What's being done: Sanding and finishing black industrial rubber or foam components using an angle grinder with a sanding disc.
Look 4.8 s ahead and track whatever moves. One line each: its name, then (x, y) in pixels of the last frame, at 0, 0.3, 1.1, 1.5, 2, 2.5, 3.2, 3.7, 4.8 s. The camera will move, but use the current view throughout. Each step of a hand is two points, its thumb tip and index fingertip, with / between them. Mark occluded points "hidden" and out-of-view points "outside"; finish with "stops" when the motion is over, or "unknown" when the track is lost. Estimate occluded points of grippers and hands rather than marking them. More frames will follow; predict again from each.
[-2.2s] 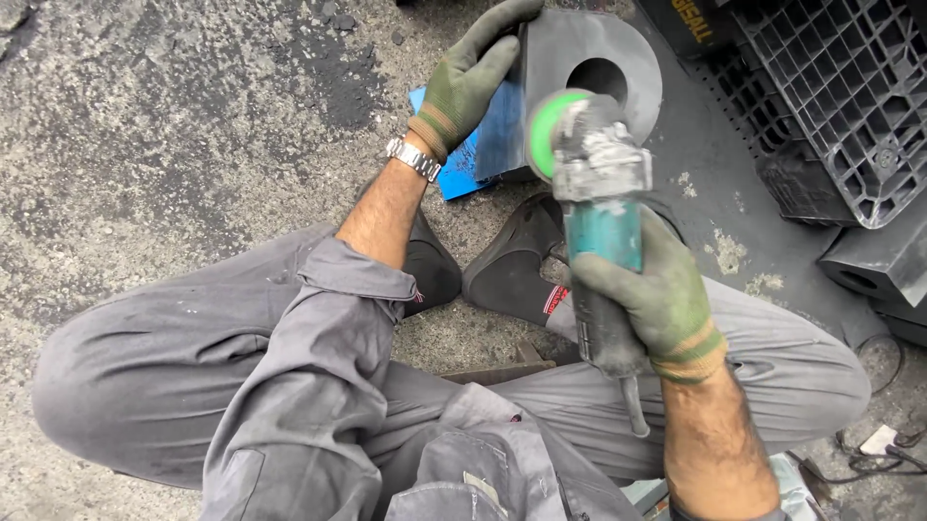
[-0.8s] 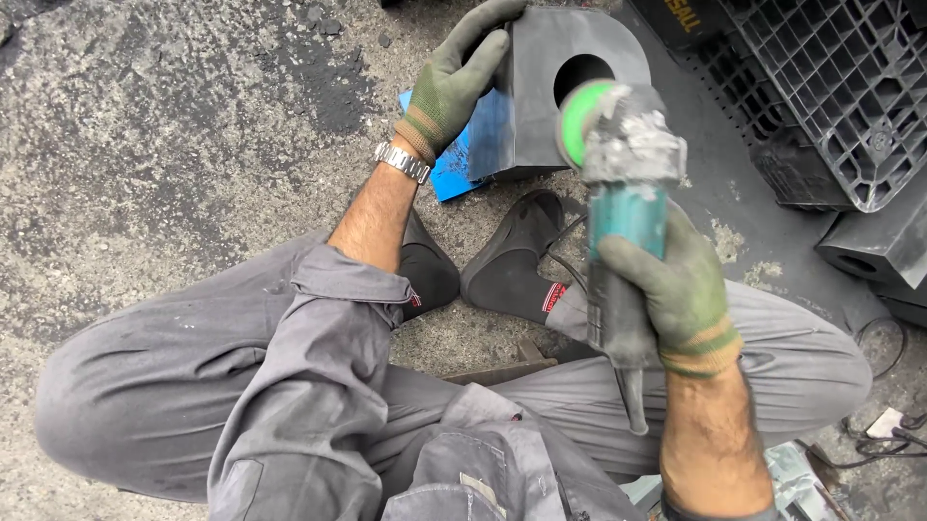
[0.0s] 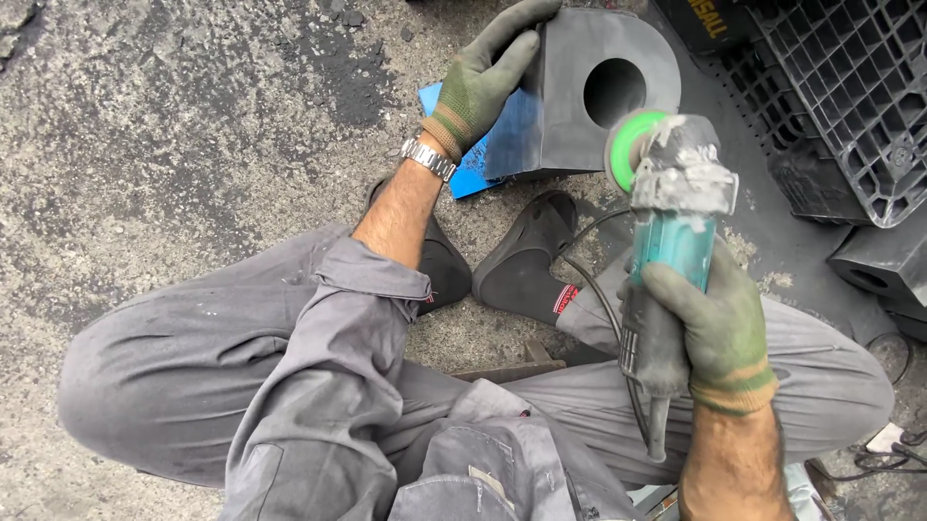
teal angle grinder with green sanding disc: (672, 246) (618, 193) (692, 248) (685, 259) (676, 255) (707, 249) (713, 240) (759, 276) (745, 305)
black D-shaped rubber block with a bore: (591, 94) (589, 87) (592, 92) (593, 97) (597, 90) (586, 100) (576, 97) (574, 102) (516, 64)
left hand: (529, 40)/(547, 5) (523, 40)/(550, 1) (529, 43)/(546, 4) (529, 44)/(538, 5) (539, 41)/(541, 0) (569, 86)/outside (564, 28)/(561, 17) (573, 42)/(556, 24) outside
right hand: (650, 268)/(649, 238) (603, 230)/(612, 192) (670, 269)/(674, 241) (651, 289)/(657, 253) (647, 293)/(654, 253) (695, 276)/(693, 245) (679, 275)/(678, 240) (736, 302)/(748, 256) (732, 321)/(720, 286)

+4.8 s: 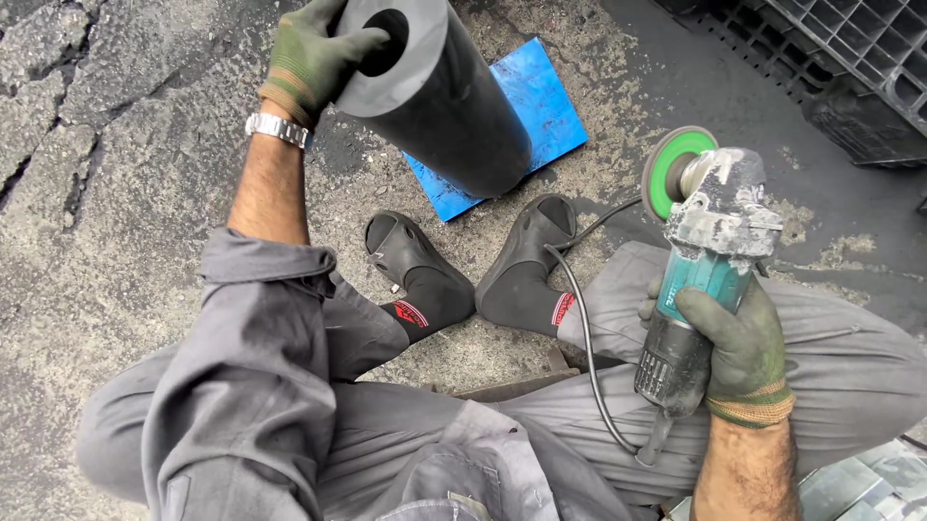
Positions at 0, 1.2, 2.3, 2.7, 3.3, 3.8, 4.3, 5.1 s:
teal angle grinder with green sanding disc: (705, 275) (592, 244) (619, 244) (618, 243) (598, 241) (679, 219) (616, 226) (593, 217)
black D-shaped rubber block with a bore: (435, 94) (483, 112) (489, 116) (485, 113) (489, 113) (486, 111) (466, 118) (472, 112)
left hand: (379, 40)/outside (453, 63)/(447, 36) (432, 51)/(442, 42) (415, 50)/(445, 49) (418, 48)/(447, 47) (483, 84)/(444, 61) (479, 80)/(488, 20) (398, 39)/(406, 29)
right hand: (687, 296)/(682, 259) (568, 279)/(590, 230) (580, 270)/(603, 231) (578, 270)/(607, 229) (569, 264)/(599, 224) (647, 237)/(662, 202) (593, 257)/(606, 223) (565, 239)/(585, 208)

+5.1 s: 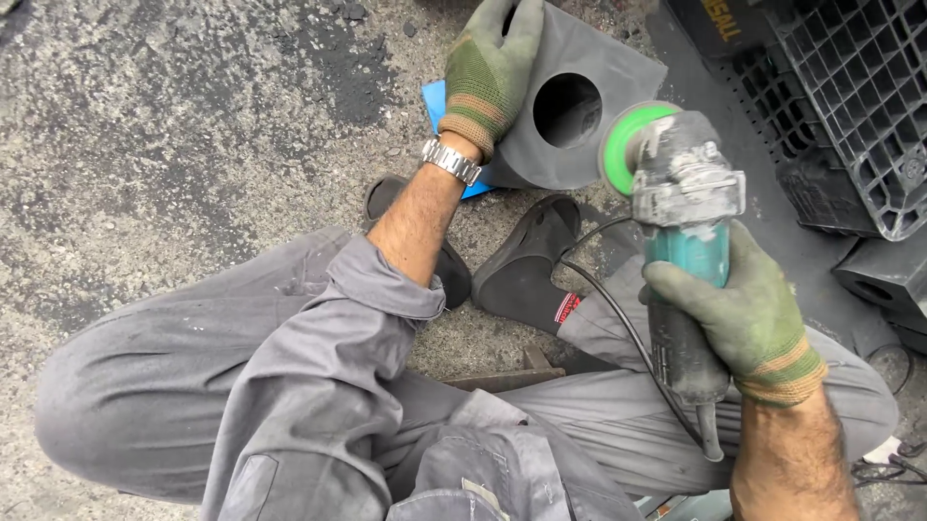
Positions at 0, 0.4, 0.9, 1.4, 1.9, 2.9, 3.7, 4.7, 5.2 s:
teal angle grinder with green sanding disc: (687, 249) (693, 243) (677, 265) (662, 267) (745, 251) (665, 244) (682, 247) (658, 269) (740, 250)
black D-shaped rubber block with a bore: (568, 104) (566, 101) (569, 104) (572, 102) (568, 103) (543, 104) (548, 107) (552, 102) (565, 100)
left hand: (530, 0)/outside outside (527, 1)/(524, 1) (528, 6)/(524, 18) (558, 83)/outside (554, 28)/(553, 20) (533, 16)/outside (529, 25)/(549, 6) (553, 89)/(504, 18)
right hand: (660, 264)/(671, 236) (658, 261)/(670, 234) (654, 287)/(668, 253) (639, 291)/(657, 249) (724, 269)/(735, 231) (643, 260)/(659, 231) (642, 270)/(651, 239) (624, 302)/(639, 262) (727, 260)/(728, 223)

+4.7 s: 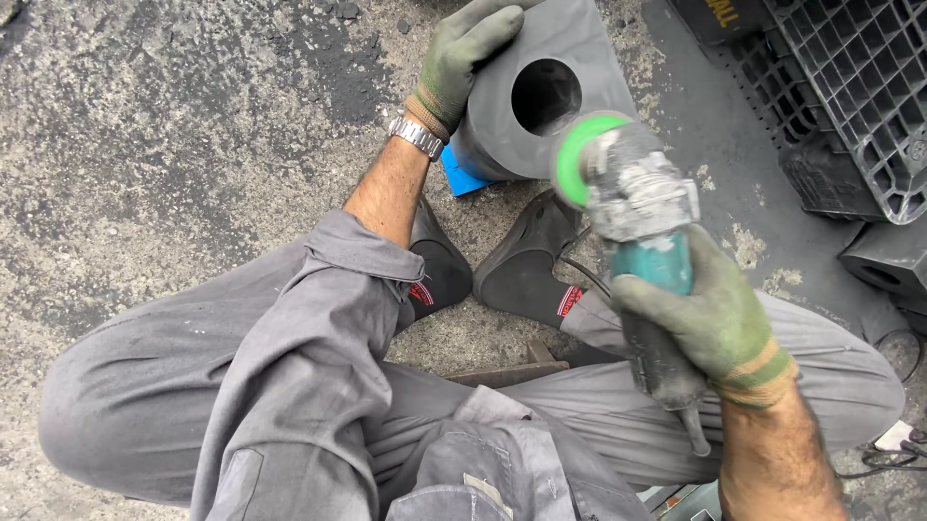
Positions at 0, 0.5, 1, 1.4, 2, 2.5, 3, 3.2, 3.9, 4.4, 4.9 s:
teal angle grinder with green sanding disc: (649, 256) (728, 235) (665, 145) (677, 237) (670, 201) (712, 230) (774, 269) (772, 281) (756, 284) (744, 285) (729, 277)
black D-shaped rubber block with a bore: (539, 94) (551, 92) (542, 92) (534, 88) (527, 86) (538, 88) (558, 121) (558, 121) (572, 108) (587, 112) (580, 93)
left hand: (513, 19)/outside (539, 82)/(489, 12) (508, 60)/(487, 17) (496, 53)/(482, 16) (489, 52)/(479, 22) (492, 54)/(481, 22) (686, 244)/(677, 181) (668, 249)/(667, 202) (607, 179)/(586, 126) (576, 168)/(585, 109) (611, 150)/(582, 106)
right hand: (615, 290)/(630, 251) (716, 245)/(716, 209) (642, 161)/(642, 145) (653, 255)/(656, 231) (650, 223)/(650, 208) (694, 243)/(688, 223) (776, 269)/(748, 248) (774, 278)/(749, 259) (762, 285)/(737, 266) (753, 280)/(723, 268) (736, 276)/(706, 270)

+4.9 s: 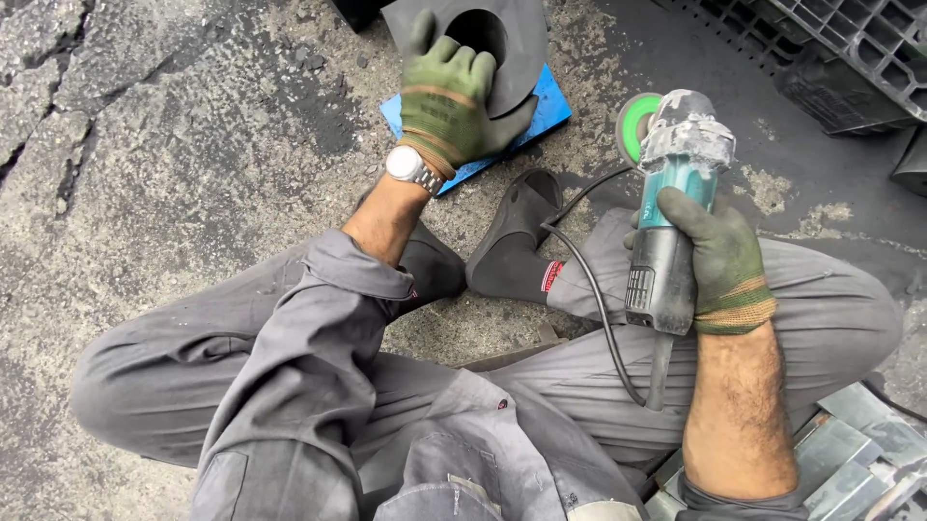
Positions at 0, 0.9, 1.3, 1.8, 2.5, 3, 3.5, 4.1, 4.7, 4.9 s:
teal angle grinder with green sanding disc: (675, 200) (650, 183) (637, 191) (637, 191) (639, 193) (637, 189) (644, 190) (683, 194) (655, 199) (641, 196)
black D-shaped rubber block with a bore: (475, 61) (464, 109) (458, 109) (460, 109) (452, 106) (456, 119) (450, 106) (448, 88) (476, 72) (489, 88)
left hand: (527, 106)/(484, 72) (363, 117)/(360, 116) (374, 94)/(365, 126) (360, 95)/(372, 126) (375, 96)/(360, 120) (366, 91)/(372, 122) (376, 68)/(367, 100) (470, 54)/(420, 55) (446, 166)/(419, 133) (462, 176)/(424, 136)
right hand: (672, 195)/(659, 199) (639, 179)/(639, 177) (623, 184)/(627, 175) (625, 185)/(625, 182) (628, 187)/(626, 186) (626, 182)/(622, 189) (638, 183)/(632, 184) (677, 185)/(672, 178) (648, 204)/(645, 197) (629, 206)/(627, 201)

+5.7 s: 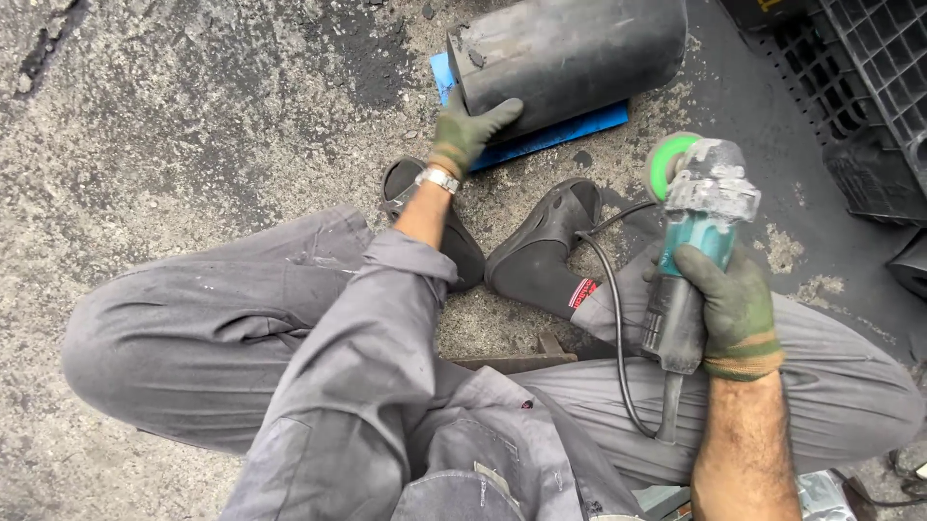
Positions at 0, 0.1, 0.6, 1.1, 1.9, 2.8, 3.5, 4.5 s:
teal angle grinder with green sanding disc: (695, 246) (674, 247) (513, 138) (461, 129) (585, 93) (589, 96) outside (877, 308)
black D-shaped rubber block with a bore: (569, 61) (564, 65) (571, 73) (571, 73) (571, 73) (571, 73) (565, 91) (583, 29)
left hand: (506, 101)/(469, 80) (510, 113)/(464, 84) (449, 143)/(458, 148) (435, 156)/(470, 152) (568, 125)/(560, 124) (568, 122)/(574, 124) (707, 101)/(712, 78) (634, 39)/outside
right hand: (680, 250)/(676, 237) (658, 256)/(658, 235) (493, 146)/(509, 127) (441, 133)/(468, 117) (578, 84)/(577, 86) (583, 86)/(588, 87) outside (891, 312)/(842, 294)

